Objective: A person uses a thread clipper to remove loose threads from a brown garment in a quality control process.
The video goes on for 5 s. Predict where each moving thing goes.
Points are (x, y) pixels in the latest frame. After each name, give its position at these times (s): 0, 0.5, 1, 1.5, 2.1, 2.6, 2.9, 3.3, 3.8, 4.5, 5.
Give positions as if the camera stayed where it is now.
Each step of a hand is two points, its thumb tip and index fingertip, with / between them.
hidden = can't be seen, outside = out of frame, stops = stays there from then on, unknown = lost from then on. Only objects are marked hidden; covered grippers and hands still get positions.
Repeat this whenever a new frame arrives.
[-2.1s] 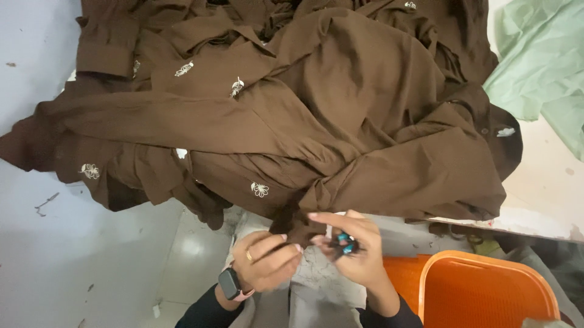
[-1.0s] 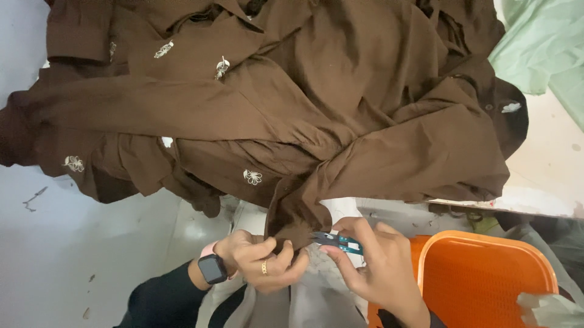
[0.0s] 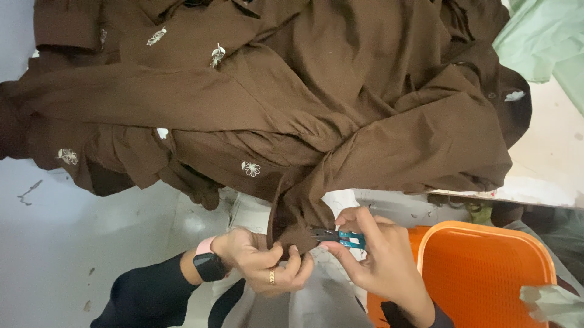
teal-handled thread clipper: (339, 238) (365, 219) (348, 236) (342, 235) (344, 236) (360, 233) (351, 257) (331, 251) (353, 243) (361, 233) (378, 225)
left hand: (299, 270)/(293, 255) (294, 233)/(306, 233) (308, 244)/(314, 237) (309, 246)/(310, 246) (299, 246)/(303, 243) (259, 200)/(272, 196) (257, 200)/(250, 184) (272, 208)/(268, 187) (289, 214)/(301, 184) (291, 209)/(302, 182) (290, 225)/(296, 196)
right hand: (324, 244)/(343, 230) (341, 227)/(356, 206) (335, 239)/(346, 223) (324, 239)/(340, 228) (326, 236)/(343, 228) (341, 234)/(352, 218) (319, 244)/(324, 232) (312, 238)/(302, 224) (342, 220)/(326, 218) (351, 213)/(346, 217) (352, 215)/(357, 197)

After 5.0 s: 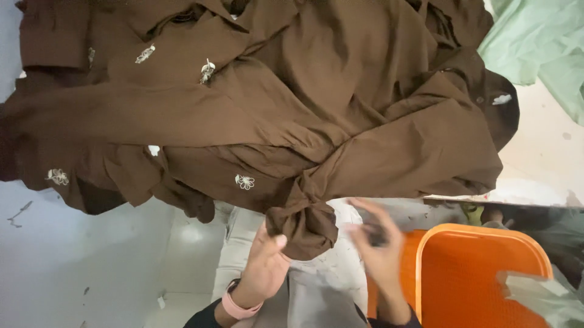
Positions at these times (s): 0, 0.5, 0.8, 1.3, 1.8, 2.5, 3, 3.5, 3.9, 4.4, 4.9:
teal-handled thread clipper: (374, 233) (361, 236) (376, 239) (382, 264) (358, 232) (375, 235) (497, 242) (427, 241) (422, 258) (376, 236) (392, 256)
left hand: (286, 237)/(292, 207) (295, 222)/(301, 233) (330, 242)/(304, 235) (329, 242)/(307, 237) (327, 247)/(306, 236) (330, 250)/(309, 235) (317, 241)/(295, 231) (297, 241)/(279, 227) (304, 228)/(283, 218) (332, 228)/(310, 220) (332, 225)/(310, 219)
right hand: (347, 224)/(352, 205) (335, 230)/(333, 227) (343, 231)/(343, 226) (361, 251)/(358, 253) (359, 233)/(360, 221) (362, 246)/(357, 220) (460, 214)/(448, 231) (405, 224)/(399, 233) (400, 236)/(397, 237) (350, 225)/(351, 220) (367, 238)/(368, 231)

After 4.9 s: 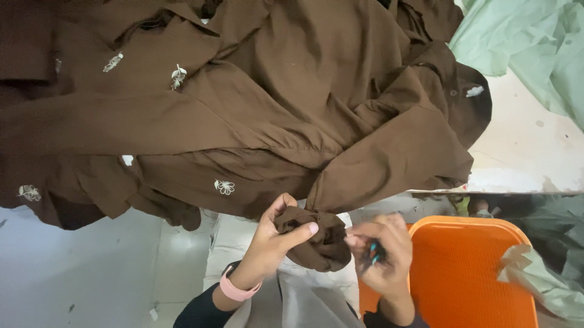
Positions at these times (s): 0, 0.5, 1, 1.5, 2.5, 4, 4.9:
teal-handled thread clipper: (372, 253) (335, 222) (358, 230) (336, 221) (336, 224) (286, 315) (276, 317)
left hand: (315, 225)/(292, 221) (315, 224)/(293, 219) (324, 228)/(295, 225) (319, 222)/(286, 222) (322, 229)/(291, 228) (239, 276)/(237, 267) (269, 261)/(279, 265)
right hand: (347, 237)/(349, 229) (340, 224)/(338, 215) (333, 219)/(334, 228) (350, 227)/(346, 219) (342, 229)/(345, 221) (283, 289)/(262, 284) (273, 291)/(276, 284)

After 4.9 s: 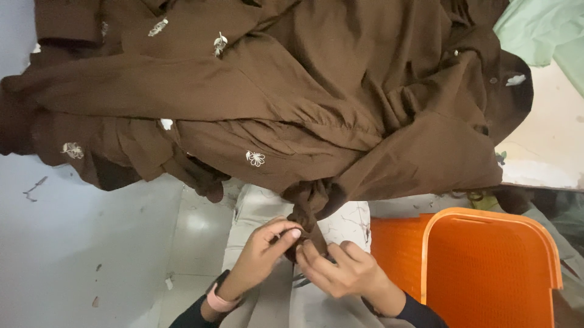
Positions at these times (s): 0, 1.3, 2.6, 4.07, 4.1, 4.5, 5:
teal-handled thread clipper: (304, 280) (322, 257) (396, 167) (300, 117) (302, 116) (276, 149) (305, 200)
brown garment with embroidered flowers: (312, 97) (319, 91) (320, 83) (312, 83) stops
left hand: (296, 230)/(304, 236) (298, 225)/(308, 225) (272, 142)/(261, 128) (154, 176)/(151, 161) (169, 175)/(163, 161) (252, 152)/(231, 135) (247, 155)/(229, 139)
right hand: (302, 256)/(304, 250) (329, 229)/(307, 214) (367, 157)/(366, 151) (280, 113)/(272, 105) (281, 113)/(275, 106) (259, 155)/(257, 145) (288, 201)/(288, 205)

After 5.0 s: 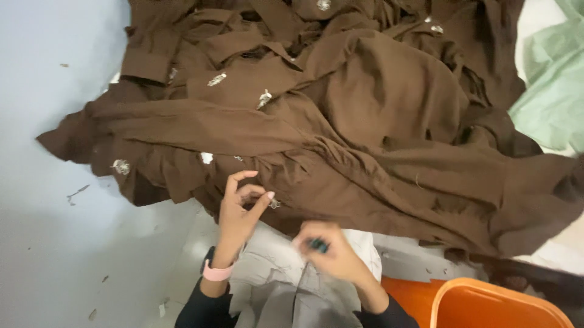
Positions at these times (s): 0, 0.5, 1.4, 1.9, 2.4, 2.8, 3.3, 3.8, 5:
teal-handled thread clipper: (318, 245) (434, 246) (382, 272) (481, 241) outside (451, 235) (386, 271) (400, 279) (380, 253)
brown garment with embroidered flowers: (339, 146) (349, 147) (349, 147) (338, 137) (331, 141) (333, 134) (335, 137) (331, 137) (330, 139)
left hand: (270, 195)/(256, 177) (263, 143)/(263, 123) (290, 177)/(295, 164) (228, 139)/(222, 99) (135, 63)/(129, 47) (262, 151)/(258, 144) (360, 231)/(342, 219) (352, 235)/(331, 223) (352, 244)/(334, 230)
right hand: (301, 243)/(301, 248) (406, 233)/(431, 205) (374, 275)/(377, 264) (552, 296)/(554, 283) (582, 176)/outside (416, 224)/(431, 216) (395, 243)/(393, 249) (376, 261)/(384, 256) (381, 255)/(381, 250)

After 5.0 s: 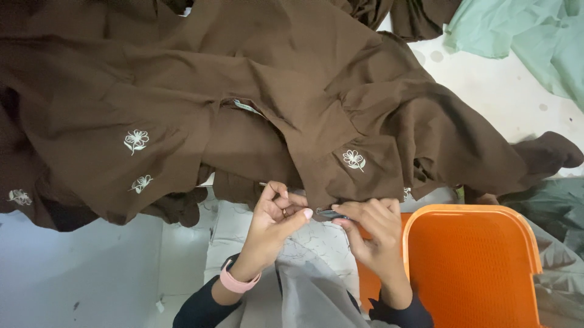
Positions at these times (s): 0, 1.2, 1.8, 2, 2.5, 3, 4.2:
teal-handled thread clipper: (334, 215) (338, 220) (345, 237) (343, 234) (349, 221) (339, 216) (340, 217)
brown garment with embroidered flowers: (253, 102) (254, 101) (254, 102) (255, 106) (253, 107) (253, 111) (255, 118)
left hand: (307, 211)/(285, 201) (309, 212)/(290, 200) (312, 219)/(295, 200) (315, 226)/(300, 206) (313, 226)/(298, 199) (313, 232)/(296, 197) (319, 219)/(320, 214)
right hand: (335, 218)/(335, 211) (345, 222)/(344, 216) (332, 223)/(336, 211) (346, 213)/(331, 216) (340, 222)/(346, 213) (340, 213)/(338, 211) (341, 214)/(338, 217)

